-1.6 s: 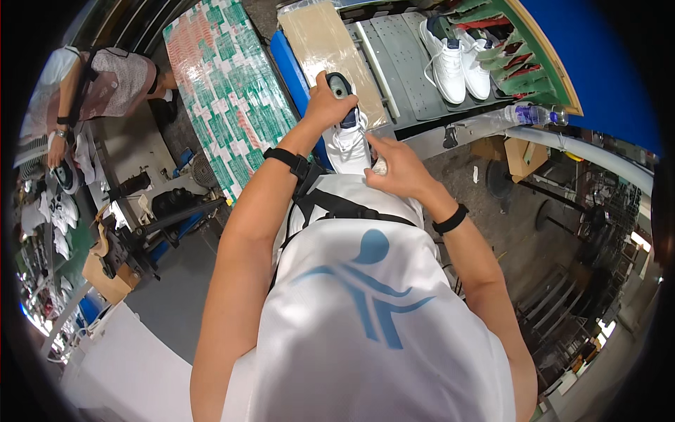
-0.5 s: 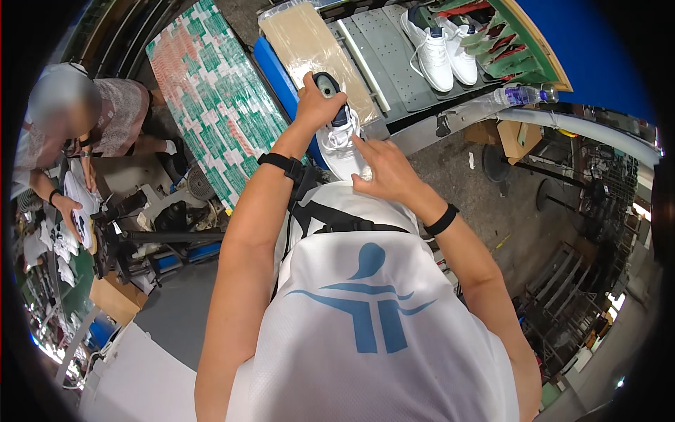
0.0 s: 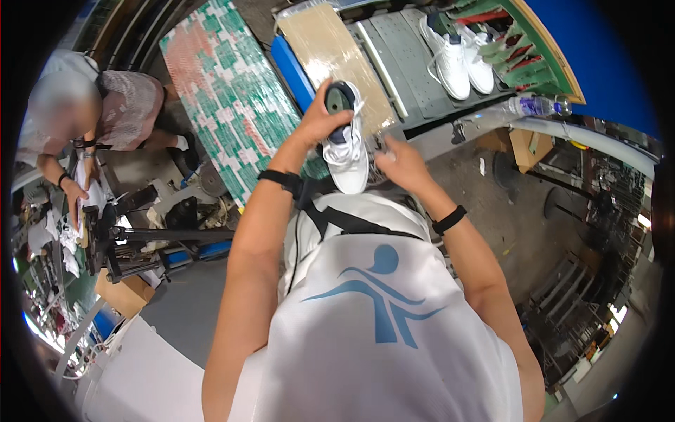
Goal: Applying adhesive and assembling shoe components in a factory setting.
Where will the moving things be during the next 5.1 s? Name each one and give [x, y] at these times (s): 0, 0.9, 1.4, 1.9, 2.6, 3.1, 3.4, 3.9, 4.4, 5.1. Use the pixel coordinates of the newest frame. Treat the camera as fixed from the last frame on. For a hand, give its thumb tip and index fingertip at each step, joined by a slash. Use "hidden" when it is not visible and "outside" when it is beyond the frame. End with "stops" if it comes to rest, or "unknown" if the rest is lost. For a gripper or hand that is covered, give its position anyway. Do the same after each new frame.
white sneaker with green last: [345, 140] [226, 105] [226, 96] stops
white sneaker with green last: [447, 58] [447, 58] [452, 59] [435, 59] [355, 132] [349, 127] [348, 124] [351, 134] stops
small lace hook with white wrapped handle: [382, 150] [378, 174] [426, 174] [446, 178] [393, 166] [358, 173] [354, 157] [384, 152] [422, 180] [380, 163]
left hand: [352, 117]/[330, 84] [225, 89]/[211, 82] [451, 69]/[412, 51] [409, 50]/[409, 56] [356, 146]/[332, 122] [315, 114]/[300, 82] [355, 111]/[342, 69] [364, 101]/[338, 67] [354, 99]/[334, 65] [352, 98]/[332, 65]
right hand: [377, 157]/[383, 139] [378, 178]/[381, 161] [423, 178]/[427, 162] [444, 180]/[445, 168] [391, 175]/[391, 145] [357, 176]/[348, 136] [345, 167]/[344, 136] [370, 156]/[374, 123] [408, 192]/[404, 154] [374, 169]/[374, 132]

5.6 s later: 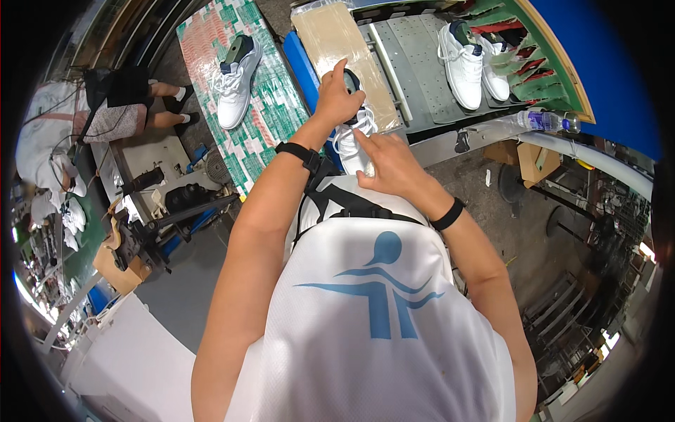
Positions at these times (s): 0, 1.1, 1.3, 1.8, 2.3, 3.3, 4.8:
white sneaker with green last: [353, 127] [346, 129] [299, 120] [250, 113] [250, 113] [250, 113] hidden
white sneaker with green last: [462, 66] [462, 66] [462, 66] [462, 66] [439, 68] [359, 125] [363, 130]
small lace hook with white wrapped handle: [367, 168] [384, 158] [383, 169] [406, 174] [443, 182] [399, 161] [383, 176]
left hand: [360, 94]/[343, 60] [354, 125]/[320, 92] [295, 112]/[277, 92] [355, 88]/[342, 65] [455, 65]/[416, 59] [357, 132]/[342, 119] [382, 112]/[394, 75]
right hand: [362, 173]/[358, 131] [374, 164]/[378, 145] [375, 173]/[380, 152] [400, 178]/[408, 159] [440, 185]/[446, 171] [390, 168]/[394, 140] [373, 188]/[368, 161]

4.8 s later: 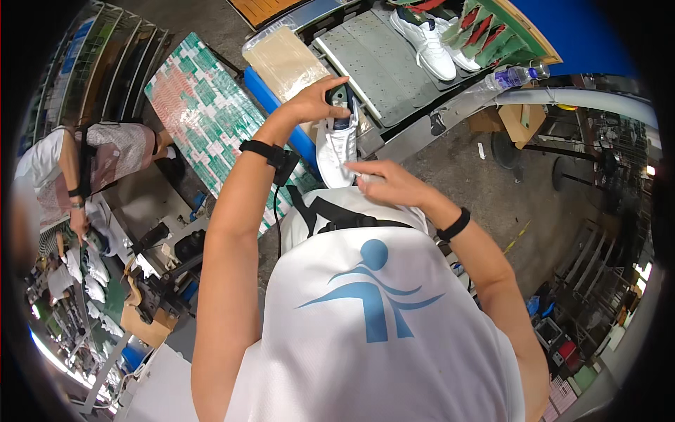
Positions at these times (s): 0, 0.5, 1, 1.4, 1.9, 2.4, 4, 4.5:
white sneaker with green last: [337, 139] [341, 137] [340, 138] [339, 134] [337, 135] [333, 133] [214, 121] [214, 121]
white sneaker with green last: [426, 45] [426, 45] [426, 45] [426, 45] [426, 45] [426, 45] [389, 62] [324, 144]
small lace hook with white wrapped handle: [365, 178] [372, 180] [371, 169] [348, 174] [385, 167] [365, 170] [439, 174] [397, 174]
left hand: [350, 117]/[353, 79] [350, 99]/[326, 76] [352, 98]/[331, 79] [354, 100]/[331, 78] [346, 99]/[331, 78] [353, 122]/[317, 106] [381, 56]/[381, 58] [323, 147]/[308, 140]
right hand: [357, 192]/[348, 167] [365, 182]/[369, 139] [360, 175]/[366, 138] [342, 176]/[340, 138] [383, 159]/[369, 144] [359, 169]/[359, 158] [435, 173]/[433, 165] [392, 178]/[392, 160]

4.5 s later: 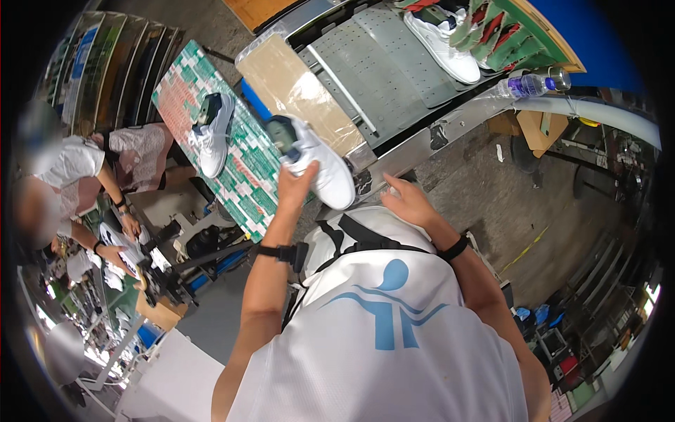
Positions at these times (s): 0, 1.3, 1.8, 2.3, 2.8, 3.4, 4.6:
white sneaker with green last: [314, 161] [316, 156] [324, 156] [318, 163] [326, 154] stops
small lace hook with white wrapped handle: [390, 191] [341, 181] [354, 202] [379, 217] [354, 185] [338, 200] [333, 197]
left hand: [314, 163]/[303, 154] [317, 131]/[297, 99] [321, 125]/[295, 103] [312, 137]/[285, 113] [326, 123]/[298, 103] stops
right hand: [384, 197]/[388, 175] [333, 197]/[324, 172] [342, 214]/[341, 174] [367, 224]/[362, 187] [343, 196]/[339, 162] [332, 211]/[325, 171] [328, 198]/[320, 171]

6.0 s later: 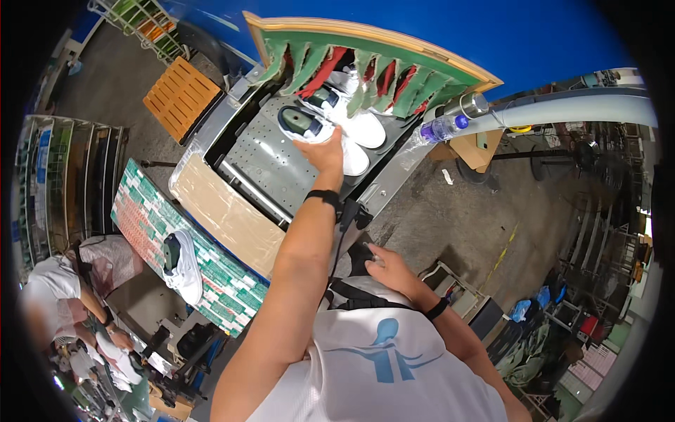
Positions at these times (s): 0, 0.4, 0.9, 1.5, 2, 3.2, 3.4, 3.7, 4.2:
white sneaker with green last: [323, 141] [291, 152] [237, 244] [249, 297] [247, 301] [249, 294] stops
small lace hook with white wrapped handle: [376, 261] [370, 254] [362, 245] [303, 286] [278, 293] [288, 300] [276, 300] [299, 297] [297, 311]
left hand: [336, 131]/[291, 145] [278, 153]/[286, 150] [261, 212]/[254, 200] [258, 263]/[257, 260] [262, 251]/[247, 213] [272, 249]/[255, 213] [272, 249]/[255, 215] [263, 241]/[253, 213] [269, 246]/[253, 216]
right hand: [366, 266]/[369, 247] [366, 259]/[365, 244] [360, 248]/[357, 232] [295, 295]/[291, 265] [272, 296]/[264, 266] [284, 301]/[271, 272] [270, 304]/[265, 272] [289, 308]/[284, 279] [290, 317]/[287, 285]

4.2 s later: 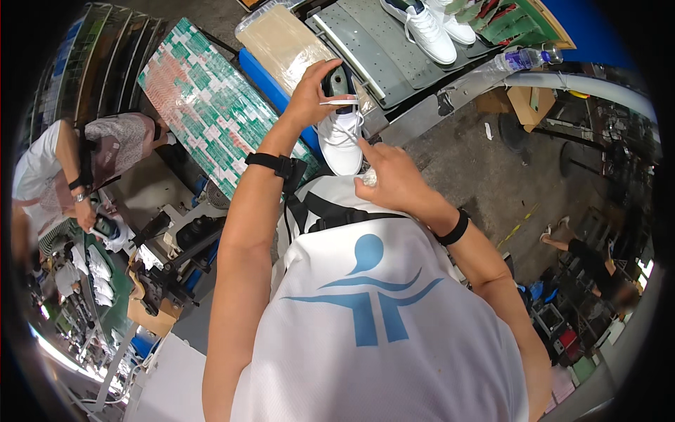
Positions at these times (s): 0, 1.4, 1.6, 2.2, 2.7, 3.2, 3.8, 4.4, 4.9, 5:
white sneaker with green last: [340, 123] [340, 126] [343, 126] [335, 122] [266, 124] [223, 117] stops
white sneaker with green last: [424, 30] [424, 30] [424, 30] [424, 30] [424, 30] [403, 32] [325, 96] [327, 124] [328, 118] [335, 119]
small lace hook with white wrapped handle: [368, 177] [358, 167] [358, 162] [364, 147] [389, 141] [441, 148] [421, 148] [351, 166] [333, 151] [319, 181]
left hand: [345, 103]/[342, 63] [349, 108]/[344, 63] [341, 107]/[345, 65] [351, 108]/[311, 74] [262, 117]/[235, 112] [430, 26]/[395, 19] [334, 91]/[317, 83] [313, 138]/[311, 137] [319, 100]/[305, 75] [322, 99]/[309, 74]
right hand: [357, 184]/[363, 143] [354, 172]/[346, 132] [350, 166]/[343, 131] [350, 152]/[359, 125] [379, 146]/[381, 121] [436, 149]/[437, 132] [414, 151]/[412, 133] [345, 173]/[333, 131] [329, 167]/[322, 133] [321, 189]/[304, 177]

